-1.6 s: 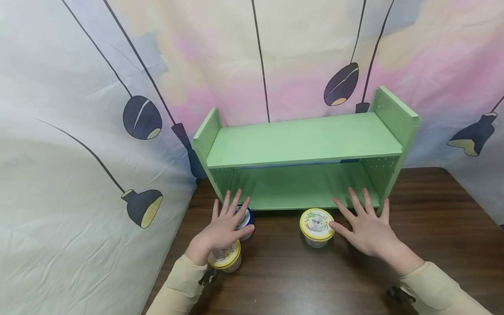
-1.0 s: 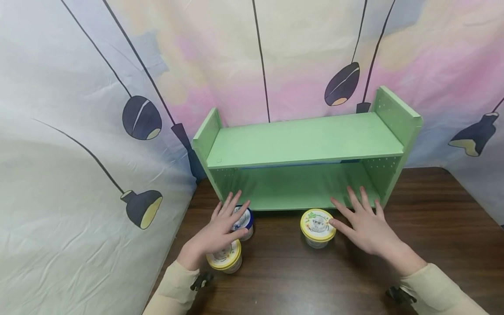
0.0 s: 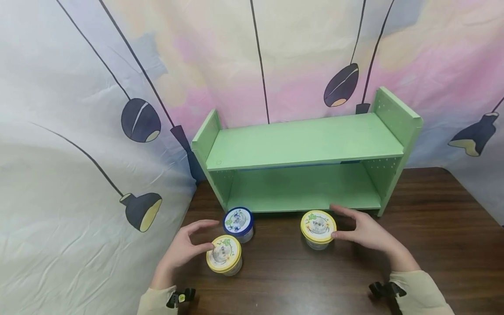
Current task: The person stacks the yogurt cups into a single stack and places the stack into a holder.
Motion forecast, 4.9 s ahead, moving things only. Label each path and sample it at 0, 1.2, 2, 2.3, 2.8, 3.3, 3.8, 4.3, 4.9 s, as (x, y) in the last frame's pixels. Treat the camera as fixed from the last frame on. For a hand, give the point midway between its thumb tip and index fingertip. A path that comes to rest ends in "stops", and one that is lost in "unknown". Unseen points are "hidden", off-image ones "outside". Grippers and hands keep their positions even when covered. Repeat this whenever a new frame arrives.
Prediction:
yogurt cup with yellow lid: (225, 256) (225, 256) (226, 254) (226, 255) (225, 255) (225, 255) (234, 255) (257, 251) (276, 234)
left hand: (209, 235) (210, 252) (213, 253) (213, 253) (214, 253) (213, 253) (222, 253) (244, 249) (265, 233)

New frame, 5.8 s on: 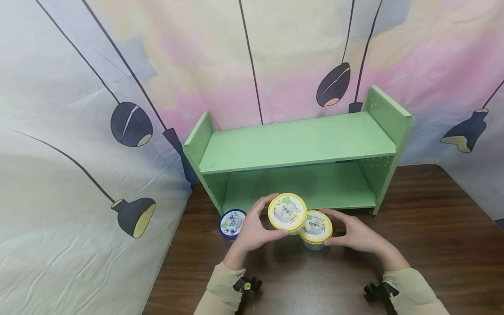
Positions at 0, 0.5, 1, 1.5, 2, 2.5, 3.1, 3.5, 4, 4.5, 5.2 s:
yogurt cup with yellow lid: (287, 214) (297, 214) (307, 212) (311, 213) (313, 215) stops
left hand: (278, 213) (288, 212) (297, 210) (300, 210) (303, 211) (303, 212) (303, 212) (303, 212) (303, 210) (303, 211) (299, 209)

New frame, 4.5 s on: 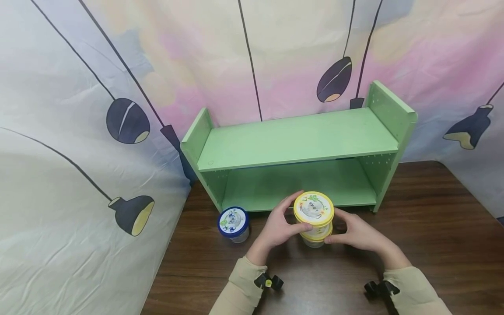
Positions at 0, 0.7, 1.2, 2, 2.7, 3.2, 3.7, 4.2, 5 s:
left hand: (302, 209) (299, 207) (282, 212) (231, 208) (220, 218) (217, 221) (219, 223) (223, 225) (225, 225)

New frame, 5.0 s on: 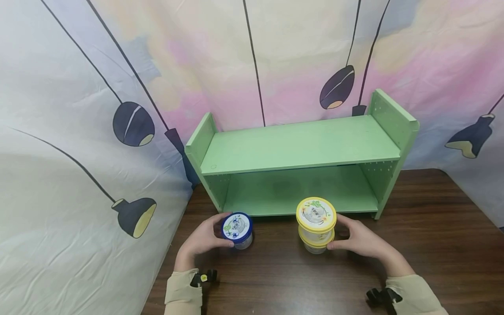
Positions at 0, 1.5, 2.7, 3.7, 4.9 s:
yogurt cup with blue lid: (238, 230) (239, 231) (240, 231) (241, 230) (242, 214)
left hand: (226, 229) (228, 229) (228, 229) (230, 228) (232, 215)

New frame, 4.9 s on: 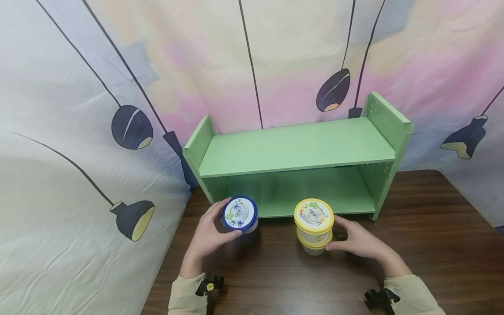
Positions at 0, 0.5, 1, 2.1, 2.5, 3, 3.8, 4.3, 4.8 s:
yogurt cup with blue lid: (240, 215) (243, 212) (251, 209) (276, 200) (282, 197) (291, 196) (308, 197) (313, 202) (315, 204)
left hand: (230, 216) (232, 213) (240, 211) (264, 200) (271, 197) (280, 196) (296, 195) (300, 196) (301, 196)

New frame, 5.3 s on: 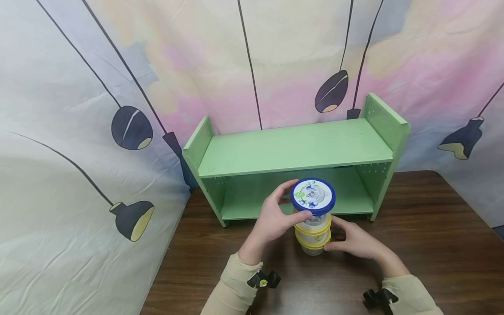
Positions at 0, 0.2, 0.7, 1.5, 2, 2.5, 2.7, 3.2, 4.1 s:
left hand: (299, 197) (299, 197) (298, 197) (291, 203) (285, 212) (288, 218) (288, 219) (285, 218) (282, 218)
right hand: (316, 231) (316, 231) (316, 231) (317, 231) (329, 224) (342, 205) (355, 191) (405, 142) (394, 142)

